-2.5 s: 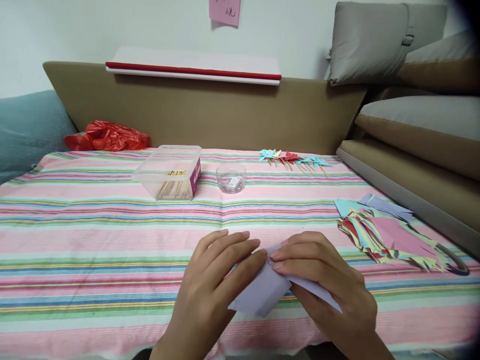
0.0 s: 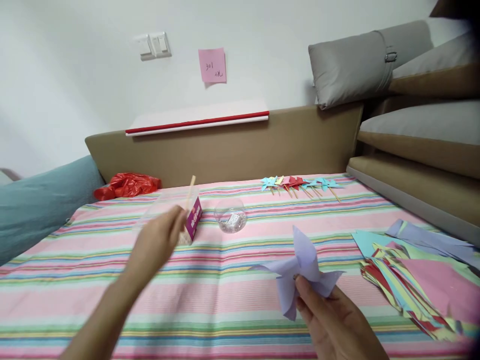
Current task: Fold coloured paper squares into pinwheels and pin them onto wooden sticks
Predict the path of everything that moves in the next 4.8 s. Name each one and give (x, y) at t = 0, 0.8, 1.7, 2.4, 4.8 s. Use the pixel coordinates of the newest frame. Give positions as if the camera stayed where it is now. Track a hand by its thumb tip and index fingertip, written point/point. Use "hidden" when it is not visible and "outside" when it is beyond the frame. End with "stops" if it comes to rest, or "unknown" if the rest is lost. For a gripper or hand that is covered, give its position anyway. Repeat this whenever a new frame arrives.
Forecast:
purple paper pinwheel: (299, 272) outside outside (245, 351) hidden
wooden stick: (189, 196) hidden (243, 332) hidden hidden
right hand: (299, 275)/(293, 270) (285, 339)/(285, 329) outside (263, 321)/(261, 321) unknown

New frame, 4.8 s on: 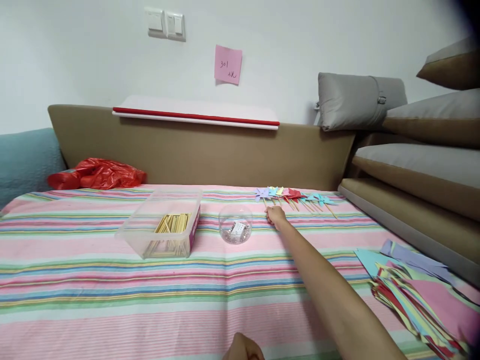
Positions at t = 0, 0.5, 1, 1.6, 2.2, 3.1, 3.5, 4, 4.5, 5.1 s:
pink paper square (pinwheel): (444, 306) (444, 306) (444, 306) (452, 307) (441, 291) (296, 347) outside (270, 342) (278, 344) (290, 340)

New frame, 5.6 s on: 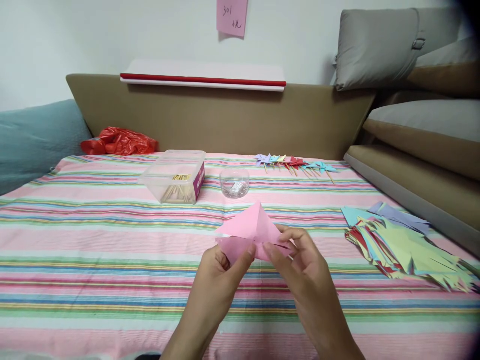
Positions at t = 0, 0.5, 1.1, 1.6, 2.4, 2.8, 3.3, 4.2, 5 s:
pink paper square (pinwheel): (253, 235) (268, 266) (266, 235) (258, 236) (250, 232) (254, 228) (259, 228) (270, 246) (269, 237)
left hand: (259, 243)/(254, 267) (269, 273)/(265, 252) (262, 237)/(267, 250) (252, 235)/(256, 243) (243, 232)/(246, 242) (254, 236)/(257, 248) (262, 240)/(264, 251) (266, 251)/(265, 261) (266, 243)/(266, 258)
right hand: (270, 240)/(278, 242) (265, 264)/(259, 268) (270, 236)/(262, 237) (273, 237)/(264, 227) (257, 266)/(248, 269) (269, 247)/(267, 249) (266, 246)/(268, 253) (272, 253)/(262, 242) (269, 240)/(262, 237)

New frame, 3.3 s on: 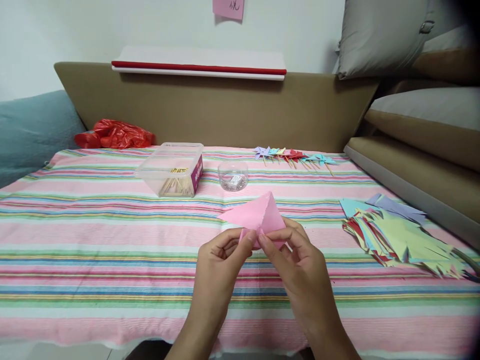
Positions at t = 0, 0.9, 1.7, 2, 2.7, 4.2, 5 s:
pink paper square (pinwheel): (256, 219) (267, 237) (266, 227) (257, 225) (246, 227) (255, 225) (268, 243)
left hand: (258, 230)/(261, 241) (262, 241)/(261, 251) (263, 233)/(263, 249) (250, 227)/(252, 244) (239, 223)/(240, 240) (258, 234)/(254, 256) (265, 241)/(253, 262)
right hand: (262, 236)/(264, 243) (268, 242)/(259, 233) (265, 230)/(259, 227) (264, 228)/(259, 224) (252, 251)/(247, 255) (260, 238)/(262, 244) (270, 242)/(262, 238)

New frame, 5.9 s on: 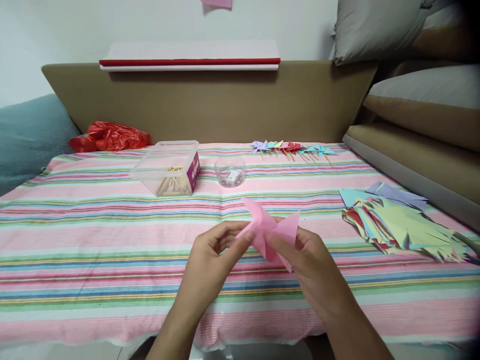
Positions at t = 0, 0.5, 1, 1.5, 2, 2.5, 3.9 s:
pink paper square (pinwheel): (267, 232) (260, 223) (235, 217) (235, 221) (246, 219) (249, 219) (256, 231)
left hand: (253, 230)/(256, 232) (256, 228)/(256, 236) (229, 217)/(231, 226) (232, 218)/(231, 234) (249, 226)/(247, 249) (253, 229)/(252, 244) (257, 236)/(249, 257)
right hand: (264, 231)/(258, 231) (257, 227)/(250, 227) (279, 223)/(279, 207) (253, 243)/(246, 246) (258, 233)/(256, 235) (261, 231)/(260, 234) (262, 236)/(260, 244)

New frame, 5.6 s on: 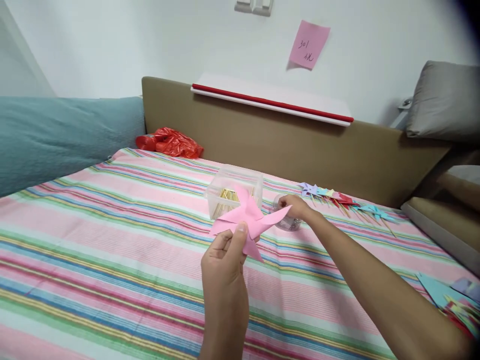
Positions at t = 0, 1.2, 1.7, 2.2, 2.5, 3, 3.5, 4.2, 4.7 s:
pink paper square (pinwheel): (248, 220) (337, 244) (335, 251) (339, 251) (355, 256) (365, 260) (369, 262) (376, 264) (376, 264)
left hand: (252, 224)/(247, 238) (348, 250)/(332, 254) (346, 257)/(326, 262) (354, 264)/(337, 272) (363, 266)/(351, 278) (377, 275)/(373, 280) (375, 277)/(371, 271) (376, 279)/(378, 270) (374, 277)/(380, 272)
right hand: (276, 202)/(278, 200) (362, 308)/(343, 288) (387, 271)/(375, 270) (392, 271)/(382, 272) (384, 278)/(371, 279) (390, 282)/(383, 287) (393, 284)/(390, 290) (395, 280)/(391, 284) (393, 278)/(398, 272)

